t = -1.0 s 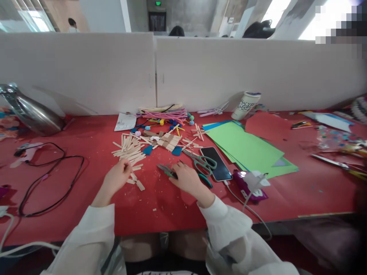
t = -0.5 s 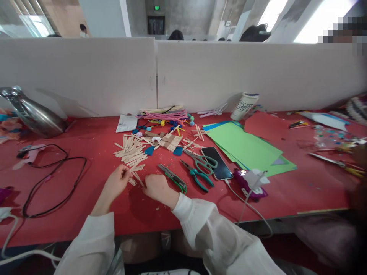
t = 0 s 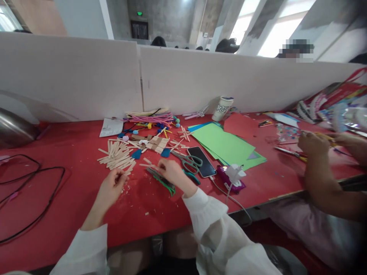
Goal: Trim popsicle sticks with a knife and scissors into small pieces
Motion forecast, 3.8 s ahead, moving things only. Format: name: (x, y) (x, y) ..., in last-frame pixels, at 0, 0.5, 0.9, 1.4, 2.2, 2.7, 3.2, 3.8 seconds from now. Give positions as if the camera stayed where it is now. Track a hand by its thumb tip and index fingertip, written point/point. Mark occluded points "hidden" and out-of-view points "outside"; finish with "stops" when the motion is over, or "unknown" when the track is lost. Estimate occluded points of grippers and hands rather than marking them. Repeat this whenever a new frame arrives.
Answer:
green and black utility knife: (161, 181) (161, 181) (161, 181) (158, 180) (164, 157) (161, 160) (167, 170) (170, 162)
wooden popsicle stick: (126, 175) (148, 163) (148, 161) (146, 160) (153, 171) (141, 160) (145, 157) (154, 170)
short cut popsicle stick piece: (150, 164) (175, 159) (166, 157) stops
left hand: (127, 174)/(124, 177) (145, 165)/(142, 167) (145, 162)/(144, 165) (143, 162)/(144, 161) (149, 172)/(146, 177) (139, 163)/(138, 164) (143, 164)/(143, 165) (151, 175)/(147, 181)
right hand: (158, 168)/(159, 168) (180, 160)/(181, 156) (177, 154)/(175, 155) (160, 185)/(163, 179) (168, 161)/(164, 155) (166, 167)/(162, 158) (168, 173)/(162, 167) (169, 167)/(169, 166)

